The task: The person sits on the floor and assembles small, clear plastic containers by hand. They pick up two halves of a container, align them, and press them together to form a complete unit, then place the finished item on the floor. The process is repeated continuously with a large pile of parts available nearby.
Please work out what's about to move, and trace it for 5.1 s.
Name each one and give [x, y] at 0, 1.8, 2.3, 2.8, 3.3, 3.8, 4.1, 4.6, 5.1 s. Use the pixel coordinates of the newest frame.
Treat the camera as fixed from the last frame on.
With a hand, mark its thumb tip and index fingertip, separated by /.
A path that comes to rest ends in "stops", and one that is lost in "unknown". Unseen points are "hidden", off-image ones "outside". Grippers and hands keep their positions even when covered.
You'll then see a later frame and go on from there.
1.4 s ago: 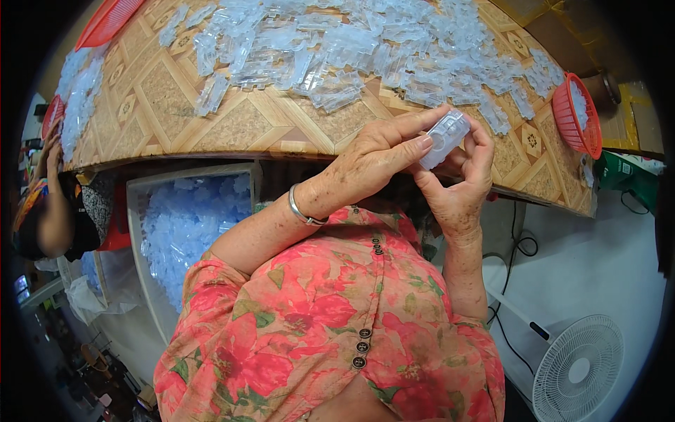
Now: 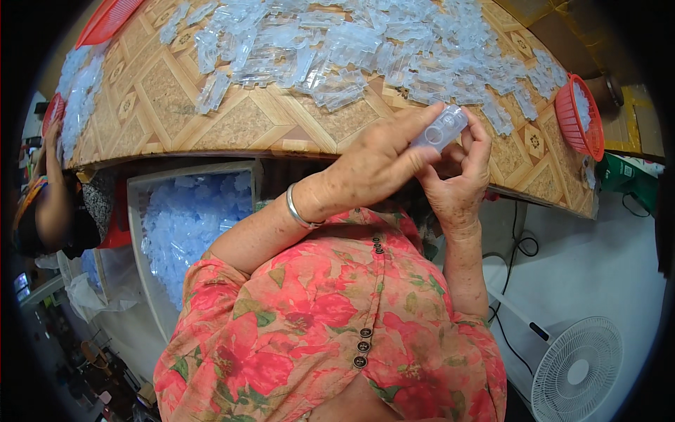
clear plastic container: [441, 130] [421, 126] [422, 123] [423, 121] [424, 123] [426, 123] [434, 132] [435, 137] [377, 146]
left hand: [433, 160]/[444, 106] [410, 139]/[416, 104] [414, 134]/[413, 101] [414, 132]/[417, 104] [413, 136]/[424, 107] [424, 130]/[421, 109] [433, 123]/[437, 117] [429, 133]/[444, 119] [355, 139]/[369, 125]
right hand: [408, 155]/[462, 111] [489, 48]/[498, 51] [487, 58]/[491, 50] [430, 129]/[436, 111] [427, 128]/[433, 108] [442, 121]/[443, 116] [437, 116]/[433, 119] [433, 124]/[433, 127] [443, 129]/[443, 111]

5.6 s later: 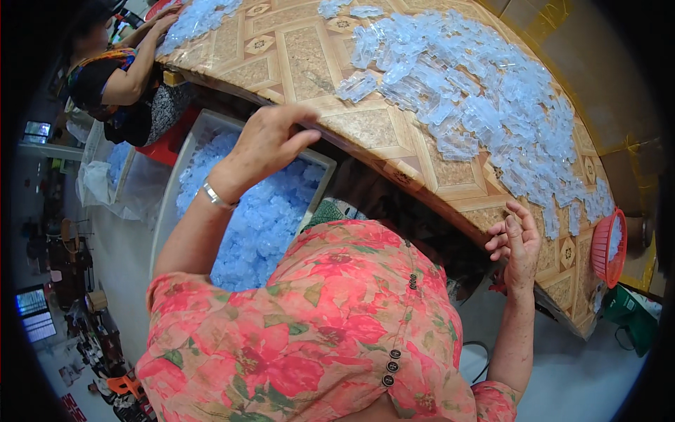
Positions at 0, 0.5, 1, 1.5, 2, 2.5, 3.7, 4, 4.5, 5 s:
clear plastic container half: [356, 87] [356, 87] [386, 110] [507, 196] [516, 197] [514, 209] [525, 221] [512, 207] stops
clear plastic container half: [551, 222] [551, 222] [551, 222] [551, 222] [546, 224] [518, 214] [559, 234] [559, 234] [552, 234] [534, 224]
left hand: [313, 140]/[314, 122] [365, 112]/[370, 74] [384, 128]/[377, 96] [498, 218]/[501, 179] [509, 202]/[513, 184] [504, 189]/[515, 194] [517, 221]/[527, 205] [505, 186]/[516, 200] [502, 177]/[510, 194] [505, 182]/[514, 195]
right hand: [508, 215]/[506, 203] [505, 219]/[503, 209] [501, 222]/[501, 210] [542, 228]/[563, 227] [529, 229]/[555, 229] [494, 222]/[526, 212] [507, 230]/[525, 222] [532, 240]/[557, 232] [539, 233]/[563, 229] [518, 245]/[547, 230]

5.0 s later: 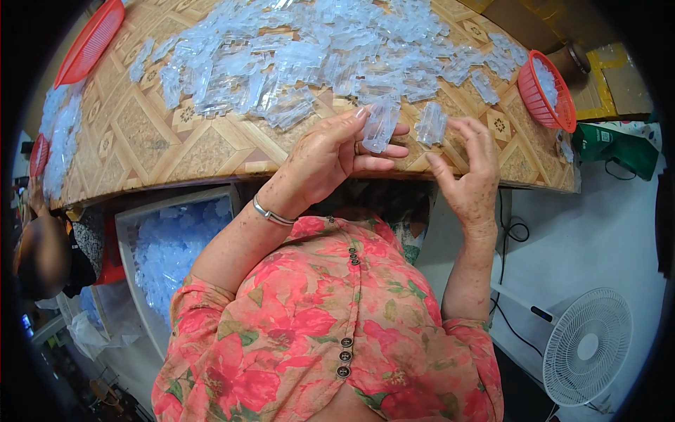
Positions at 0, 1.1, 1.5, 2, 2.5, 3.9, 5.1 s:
clear plastic container half: [381, 124] [396, 143] [399, 145] [394, 144] [380, 139] [380, 134] [384, 133]
clear plastic container half: [431, 123] [403, 145] [403, 149] [396, 147] [385, 140] [381, 134] [385, 133]
left hand: [360, 106]/[389, 109] [381, 137]/[400, 113] [385, 143]/[403, 114] [392, 167]/[404, 113] [366, 150]/[375, 119] [374, 148]/[375, 109] [375, 147]/[379, 115]
right hand: [431, 153]/[453, 120] [383, 174]/[419, 109] [379, 177]/[419, 110] [372, 168]/[417, 113] [392, 156]/[401, 128] [462, 61]/[466, 55] [395, 142]/[402, 124]

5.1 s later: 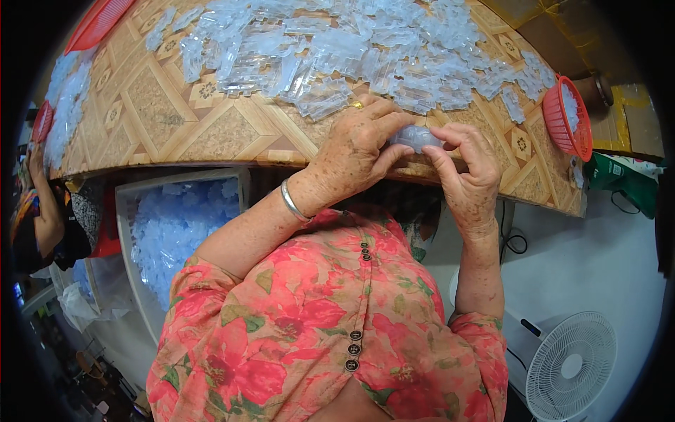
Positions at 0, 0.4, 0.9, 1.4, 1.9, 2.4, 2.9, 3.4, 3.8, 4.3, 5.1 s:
clear plastic container half: [417, 138] [414, 138] [421, 136] [431, 155] [430, 148] hidden hidden hidden hidden hidden hidden
clear plastic container half: [420, 140] [417, 140] [423, 137] [432, 157] [432, 150] hidden hidden hidden hidden hidden hidden
clear plastic container half: [325, 102] [325, 102] [325, 102] [325, 102] [325, 102] [325, 102] [326, 96] [352, 101] [413, 119] [407, 116] [421, 128]
left hand: [404, 150]/[415, 120] [403, 148]/[418, 122] [425, 140]/[424, 124] [425, 148]/[427, 139] [423, 137]/[427, 127] [201, 264]/[192, 265] [310, 112]/[315, 73] [335, 116]/[345, 75] [409, 141]/[417, 105] [405, 135]/[408, 104] [418, 145]/[419, 118]
right hand: [426, 149]/[436, 132] [421, 143]/[429, 129] [436, 132]/[430, 136] [437, 132]/[431, 145] [435, 128]/[430, 139] [439, 132]/[422, 132] [437, 135]/[422, 138] [406, 136]/[404, 119] [438, 120]/[430, 110] [481, 107]/[493, 93] [479, 147]/[503, 131]

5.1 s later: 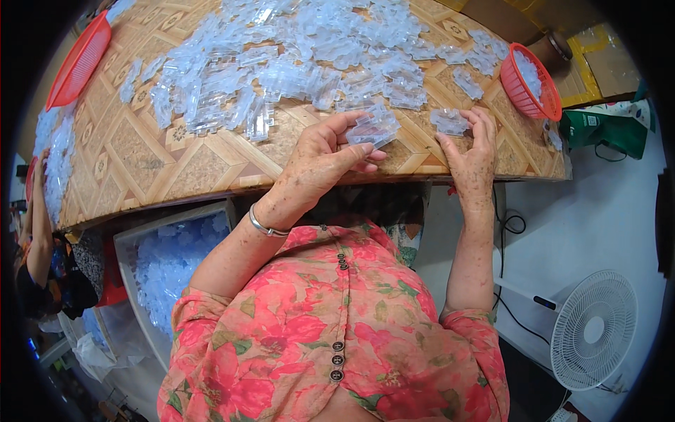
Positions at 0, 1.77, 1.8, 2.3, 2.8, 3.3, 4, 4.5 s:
clear plastic container half: [372, 129] [383, 131] [386, 129] [385, 140] [380, 136] [374, 128] [387, 126] [379, 125]
clear plastic container half: [449, 121] [440, 120] [440, 120] [440, 120] [440, 120] [440, 120] [443, 133] [435, 135]
left hand: [372, 145]/[372, 120] [371, 139]/[378, 114] [369, 141]/[378, 117] [371, 154]/[386, 131] [366, 152]/[377, 124] [359, 146]/[368, 115] [378, 137]/[386, 112] [370, 137]/[377, 111]
right hand: [441, 134]/[462, 113] [468, 45]/[484, 39] [466, 40]/[485, 36] [475, 31]/[493, 41] [436, 40]/[431, 28] [435, 52]/[436, 41] [451, 152]/[455, 126] [416, 146]/[458, 118]

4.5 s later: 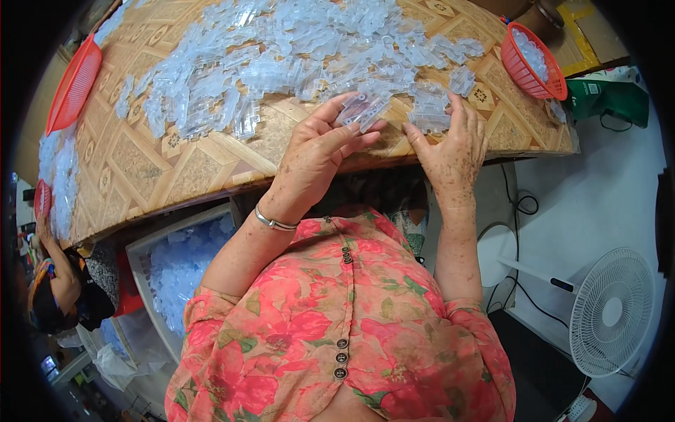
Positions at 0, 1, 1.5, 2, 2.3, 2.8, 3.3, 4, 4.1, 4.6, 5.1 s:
clear plastic container half: [364, 109] [360, 107] [384, 115] [381, 117] [381, 117] [382, 122] [374, 117] [366, 106] stops
clear plastic container half: [429, 115] [412, 127] [396, 112] [391, 117] [391, 119] [392, 123] [383, 118] [375, 106] stops
left hand: [355, 122]/[362, 96] [328, 100]/[357, 91] [360, 120]/[377, 95] [360, 119]/[377, 90] [362, 123]/[377, 93] [366, 134]/[378, 97] [380, 147]/[377, 96] [363, 128]/[366, 88] [365, 125]/[367, 85] stops
right hand: [410, 128]/[450, 95] [413, 149]/[415, 105] [375, 143]/[407, 81] [369, 147]/[401, 84] [366, 150]/[399, 84] [365, 152]/[400, 86] [353, 145]/[398, 89] outside/[535, 409] outside/[532, 404] [458, 358]/[467, 351] [353, 132]/[385, 68]

